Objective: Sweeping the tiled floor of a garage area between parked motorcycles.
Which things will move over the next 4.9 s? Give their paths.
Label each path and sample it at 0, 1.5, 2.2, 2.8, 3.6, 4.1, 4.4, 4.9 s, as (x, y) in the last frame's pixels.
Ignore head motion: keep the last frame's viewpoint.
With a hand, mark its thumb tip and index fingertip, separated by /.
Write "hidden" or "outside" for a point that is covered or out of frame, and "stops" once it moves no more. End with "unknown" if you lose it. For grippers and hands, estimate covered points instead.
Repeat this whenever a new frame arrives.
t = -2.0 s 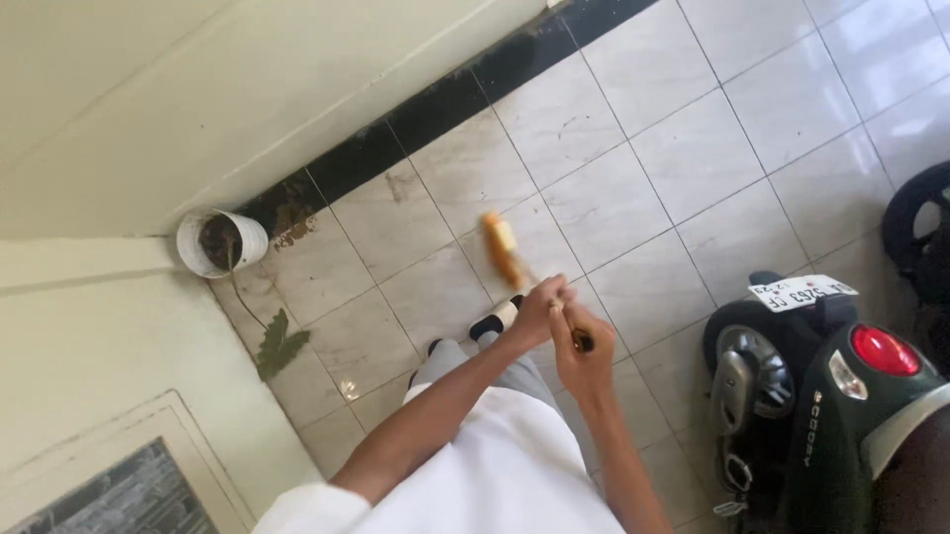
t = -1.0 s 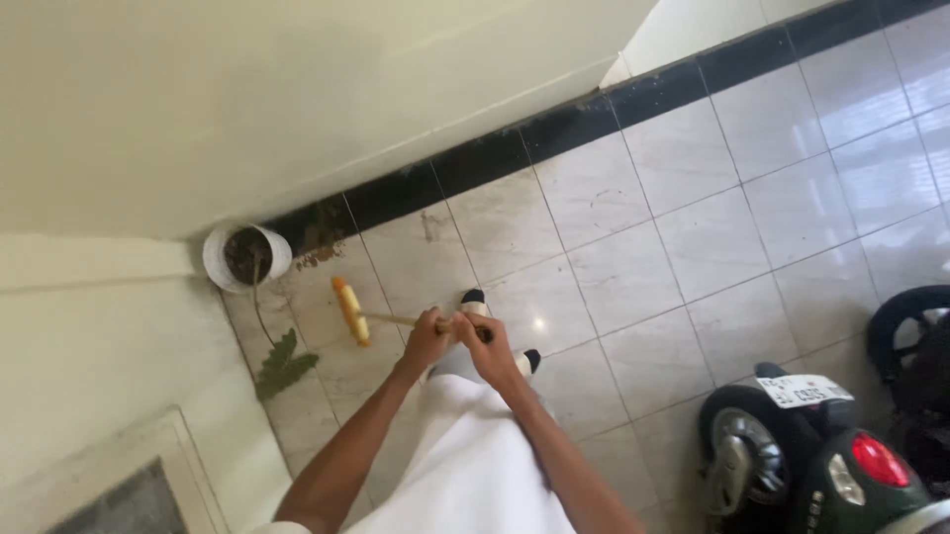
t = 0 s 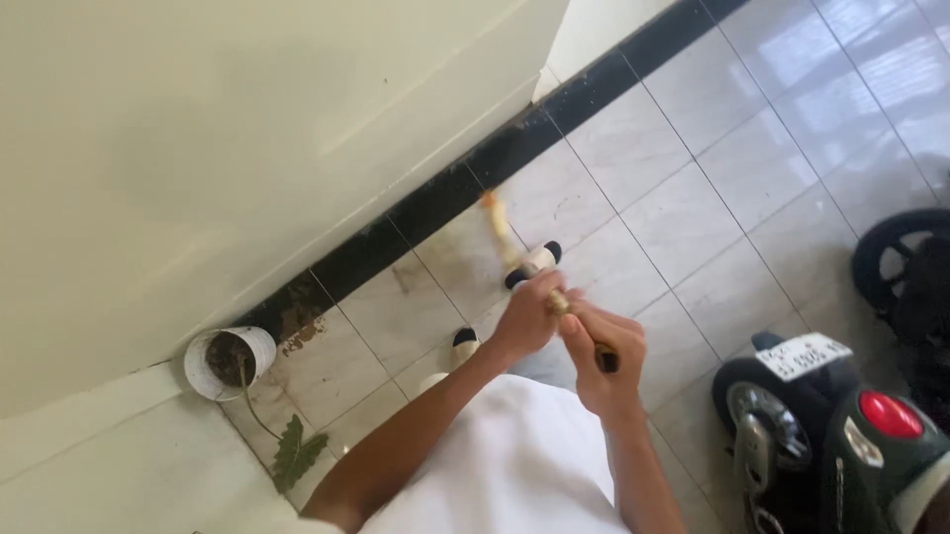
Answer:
broom with orange bristles and long cream handle: (514, 252) (718, 19) outside outside outside outside outside outside
left hand: (576, 294)/(558, 296) (731, 73)/(724, 73) outside outside outside outside outside outside
right hand: (560, 317)/(556, 332) outside outside outside outside outside outside outside

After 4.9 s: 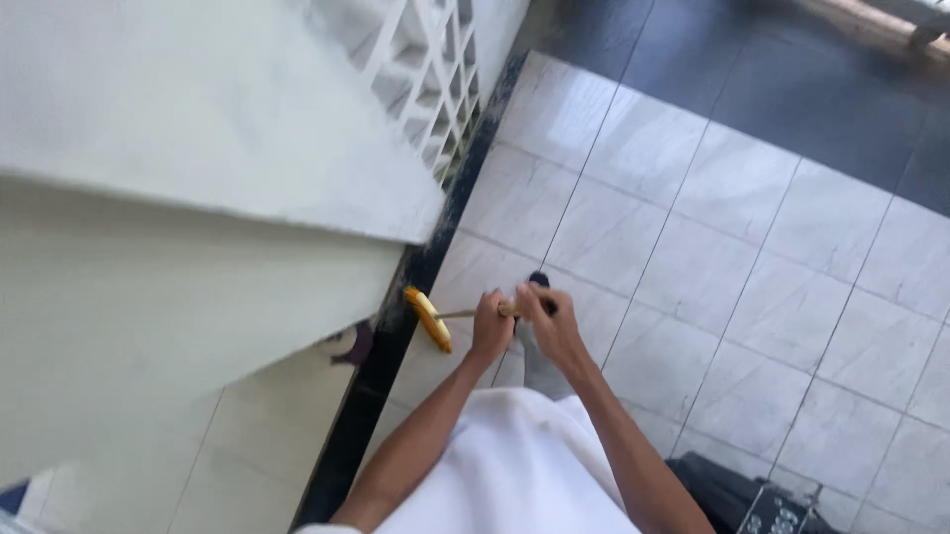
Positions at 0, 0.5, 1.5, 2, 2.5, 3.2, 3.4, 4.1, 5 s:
broom with orange bristles and long cream handle: (453, 314) (652, 44) outside outside outside outside outside outside outside
left hand: (515, 296)/(505, 306) (653, 125)/(640, 120) outside outside outside outside outside outside (760, 12)/(760, 5)
right hand: (524, 288)/(533, 315) (618, 140)/(639, 160) outside outside outside outside outside outside outside

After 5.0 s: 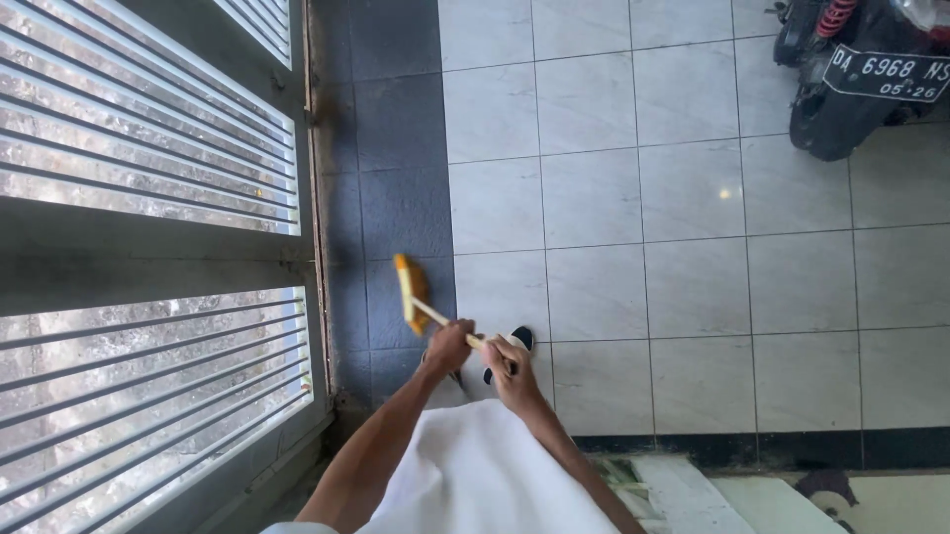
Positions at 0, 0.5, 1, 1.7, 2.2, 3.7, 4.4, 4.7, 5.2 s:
broom with orange bristles and long cream handle: (432, 313) (392, 238) (357, 173) (376, 14) (341, 28) outside outside outside outside
left hand: (480, 336)/(469, 336) (489, 272)/(476, 269) (416, 214)/(405, 218) (467, 64)/(454, 75) (420, 76)/(414, 80) outside outside outside outside
right hand: (492, 342)/(483, 344) (529, 253)/(522, 287) (352, 189)/(368, 203) outside/(418, 4) outside/(418, 15) outside outside outside outside

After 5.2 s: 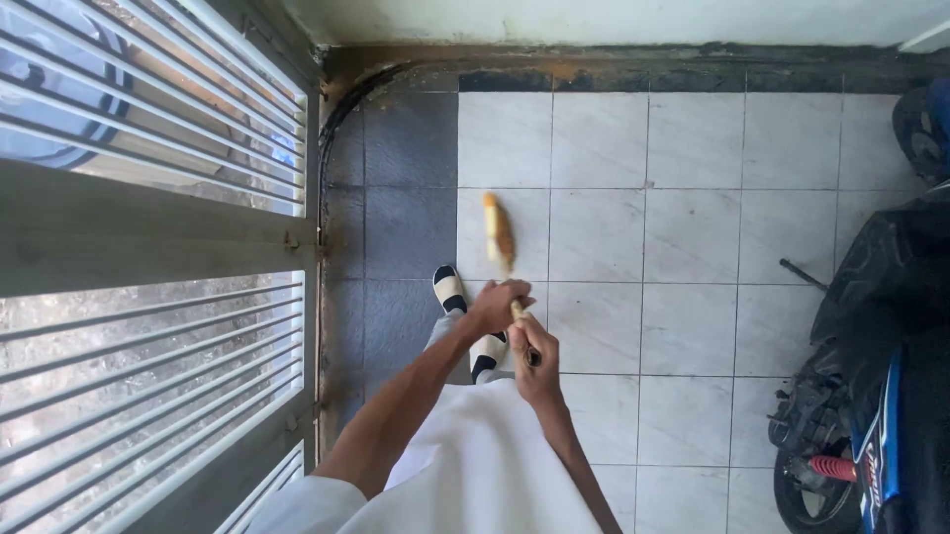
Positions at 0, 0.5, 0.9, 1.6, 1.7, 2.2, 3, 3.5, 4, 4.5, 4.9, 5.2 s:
broom with orange bristles and long cream handle: (506, 267) (396, 164) (454, 117) outside outside outside outside outside outside outside outside outside
left hand: (534, 304)/(520, 302) (500, 202)/(488, 207) (502, 170)/(485, 177) (559, 14)/(548, 23) outside (514, 25)/(504, 33) outside outside outside outside outside outside
right hand: (512, 327)/(512, 337) (554, 183)/(539, 221) (440, 141)/(452, 162) outside outside outside outside outside outside outside outside outside

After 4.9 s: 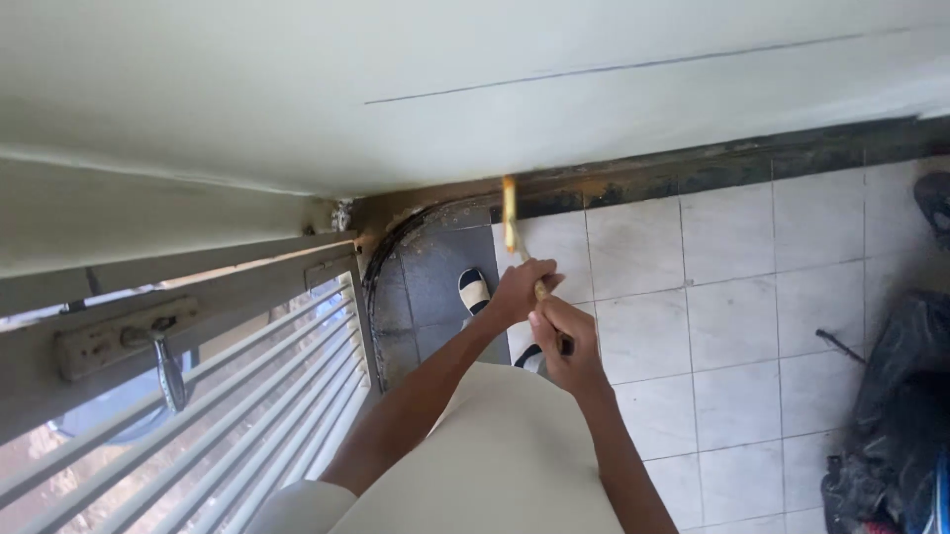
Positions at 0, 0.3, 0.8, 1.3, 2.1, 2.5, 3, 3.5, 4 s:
broom with orange bristles and long cream handle: (521, 246) (507, 282) (721, 479) outside outside outside outside outside outside
left hand: (559, 279)/(542, 282) (539, 304)/(532, 299) (557, 346)/(557, 337) (524, 349)/(506, 349) (815, 321)/(807, 323) (880, 345)/(871, 341) outside outside outside
right hand: (537, 309)/(544, 325) (568, 327)/(561, 341) outside outside outside outside outside outside outside

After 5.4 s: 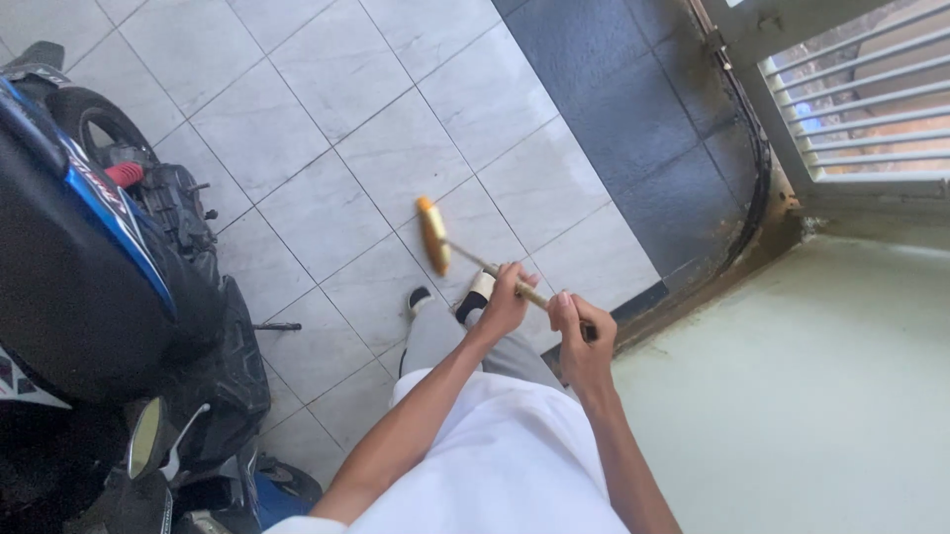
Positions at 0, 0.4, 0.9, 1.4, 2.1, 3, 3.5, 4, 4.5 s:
broom with orange bristles and long cream handle: (471, 257) (679, 161) (510, 106) outside outside outside outside outside outside
left hand: (537, 278)/(524, 280) (653, 232)/(645, 221) (568, 144)/(557, 145) (641, 51)/(633, 48) outside outside outside outside outside
right hand: (563, 295)/(552, 323) (572, 276)/(596, 298) (636, 102)/(622, 143) outside/(647, 19) outside outside outside outside outside

